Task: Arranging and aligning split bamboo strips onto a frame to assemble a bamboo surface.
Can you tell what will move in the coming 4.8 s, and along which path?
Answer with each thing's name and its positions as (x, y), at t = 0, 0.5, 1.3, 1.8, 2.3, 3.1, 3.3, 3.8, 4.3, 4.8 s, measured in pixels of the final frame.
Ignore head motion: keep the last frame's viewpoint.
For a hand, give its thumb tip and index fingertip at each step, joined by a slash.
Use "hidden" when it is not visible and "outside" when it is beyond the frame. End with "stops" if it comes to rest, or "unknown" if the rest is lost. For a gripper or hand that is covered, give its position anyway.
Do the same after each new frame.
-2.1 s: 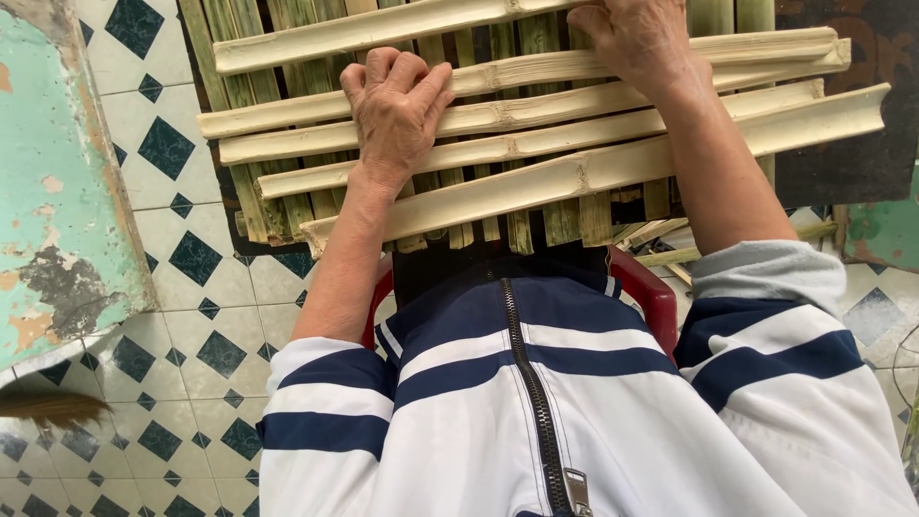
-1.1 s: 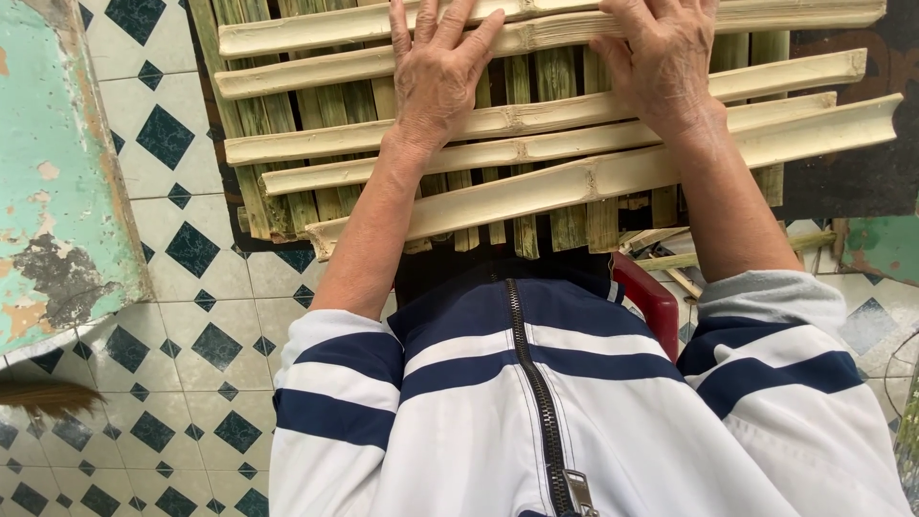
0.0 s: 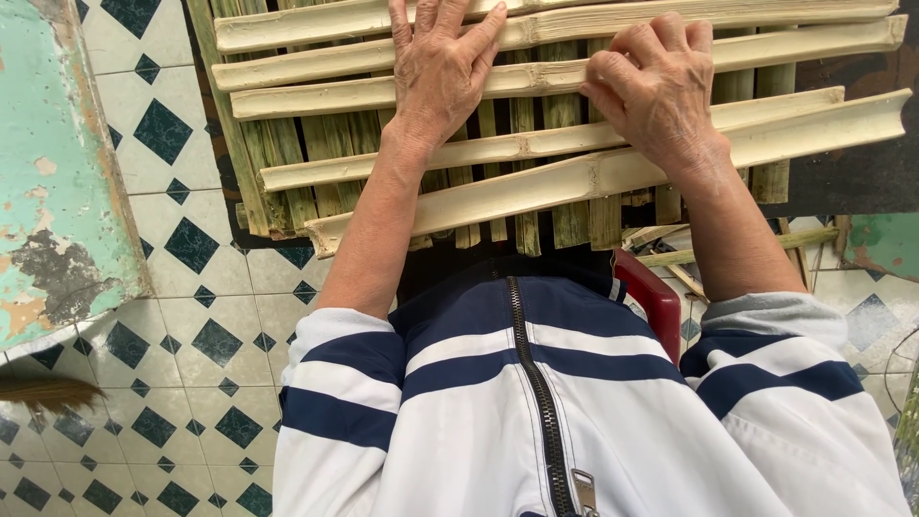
narrow split bamboo strip: (523, 144) (523, 144) (525, 142) (547, 106) (552, 101) (533, 121) stops
wide split bamboo strip: (595, 175) (595, 175) (595, 175) (595, 175) (595, 175) (595, 175) (595, 175) (568, 169) (537, 146) (537, 146)
left hand: (497, 33)/(506, 8) (508, 51)/(505, 16) (519, 63)/(511, 0) (518, 65)/(511, 1) (522, 64)/(512, 1) (506, 69)/(497, 7) stops
right hand: (569, 72)/(597, 70) (586, 58)/(615, 45) (562, 141)/(574, 120) (581, 102)/(609, 91) (583, 102)/outside (568, 112)/(574, 22) (582, 183)/(605, 92) (571, 195)/(596, 138) (536, 166)/(563, 120) (544, 166)/(569, 119)

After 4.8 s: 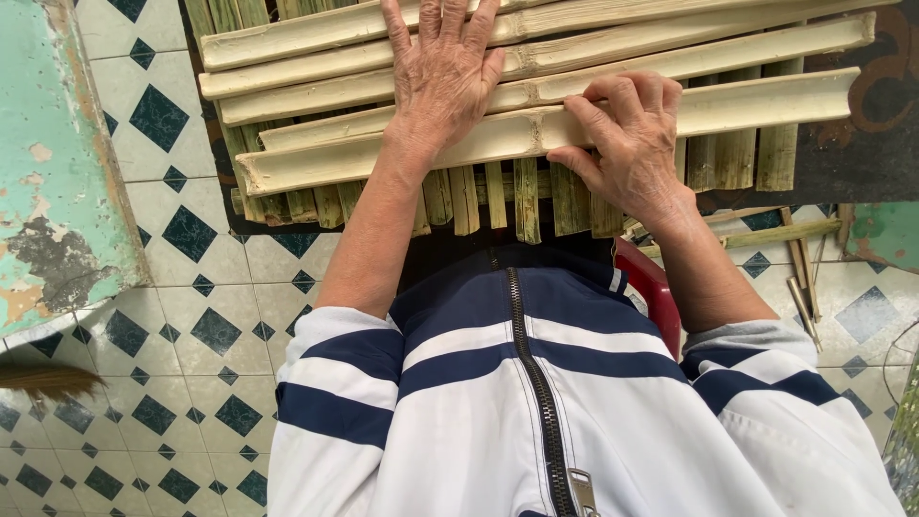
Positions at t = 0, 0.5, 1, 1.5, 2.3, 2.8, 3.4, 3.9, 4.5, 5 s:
narrow split bamboo strip: (533, 92) (533, 92) (533, 92) (533, 92) (533, 92) (533, 92) (525, 116) (532, 123) (529, 146) (528, 150)
wide split bamboo strip: (537, 132) (537, 132) (532, 149) (536, 158) (533, 182) stops
left hand: (505, 48)/outside (508, 49)/outside (511, 65)/(498, 7) (513, 70)/(500, 7) (509, 75)/(503, 12) (514, 73)/(506, 11) (515, 76)/(504, 10) (515, 81)/(504, 12) (500, 163)/(496, 144) (496, 160)/(494, 144)
right hand: (544, 153)/(570, 104) (543, 151)/(568, 106) (540, 169)/(564, 123) (536, 161)/(565, 132) (536, 203)/(559, 178) (539, 203)/(557, 178) (579, 110)/(587, 89) (584, 119)/(593, 106) (563, 142)/(566, 129) (555, 143)/(561, 138)

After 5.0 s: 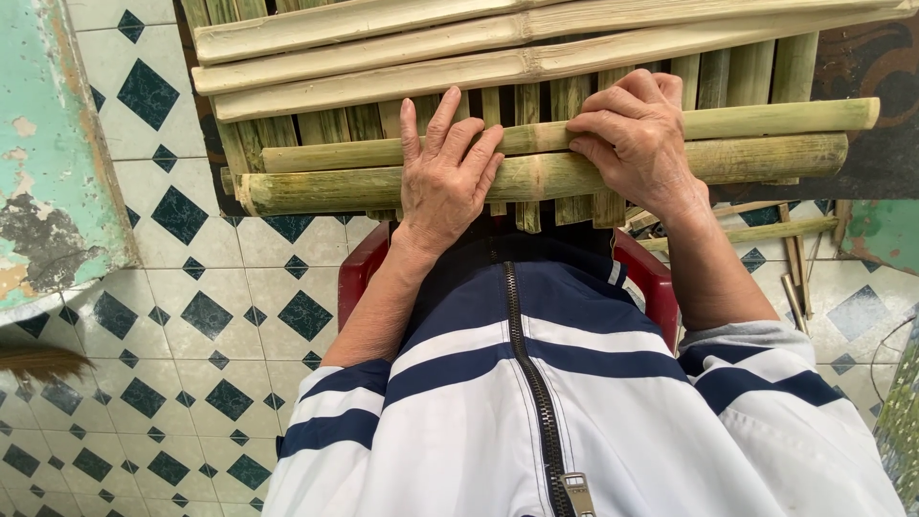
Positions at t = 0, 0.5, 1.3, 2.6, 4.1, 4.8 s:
dark green split bamboo strip: (528, 62) (528, 62) (528, 62) (529, 67) (538, 102) (531, 103)
right hand: (562, 131)/(569, 127) (565, 135)/(572, 124) (564, 112)/(570, 113) (581, 71)/(580, 36) (558, 97)/(549, 79) (554, 104)/(553, 78)

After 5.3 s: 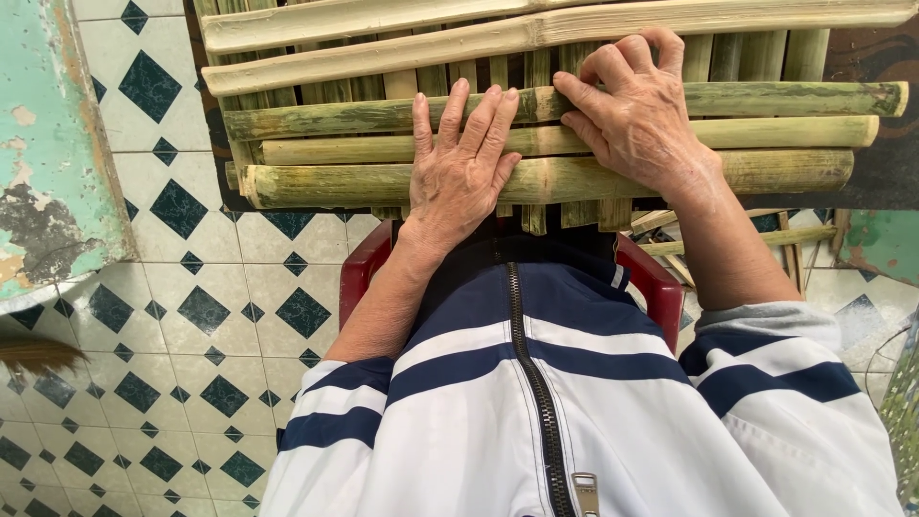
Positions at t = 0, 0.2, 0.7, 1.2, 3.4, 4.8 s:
split bamboo strip: (510, 4) (510, 4) (510, 4) (510, 4) (537, 22) (541, 23)
long curved split bamboo strip: (540, 30) (540, 30) (544, 28) (542, 57) (541, 71) (541, 71)
left hand: (517, 146)/(512, 98) (520, 149)/(511, 102) (518, 149)/(513, 102) (519, 148)/(514, 103) (526, 147)/(511, 91) (547, 115)/(504, 28)
right hand: (561, 103)/(562, 80) (556, 102)/(563, 73) (578, 20)/(580, 23) (582, 30)/(573, 42) (576, 14)/outside (580, 16)/outside

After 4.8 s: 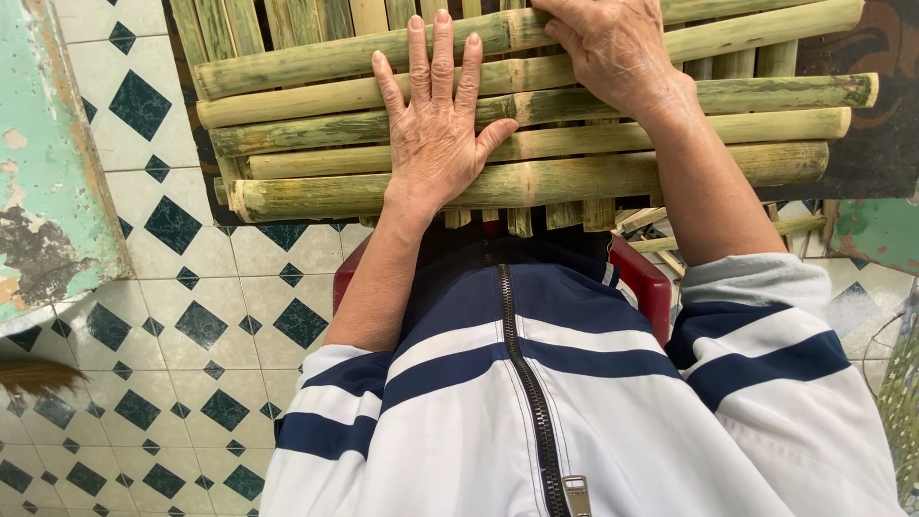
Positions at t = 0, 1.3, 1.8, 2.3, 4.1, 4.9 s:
split bamboo strip: (514, 29) (516, 24) (513, 33) (509, 33) (487, 43) (355, 9)
left hand: (525, 118)/(478, 34) (509, 99)/(475, 32) (500, 71)/(469, 30) (505, 71)/(469, 16) (483, 52)/(466, 12) (484, 47)/outside
right hand: (552, 20)/(538, 0) (554, 37)/outside (551, 41)/(549, 2) (546, 44)/outside (490, 95)/(502, 17) (531, 0)/(538, 6)

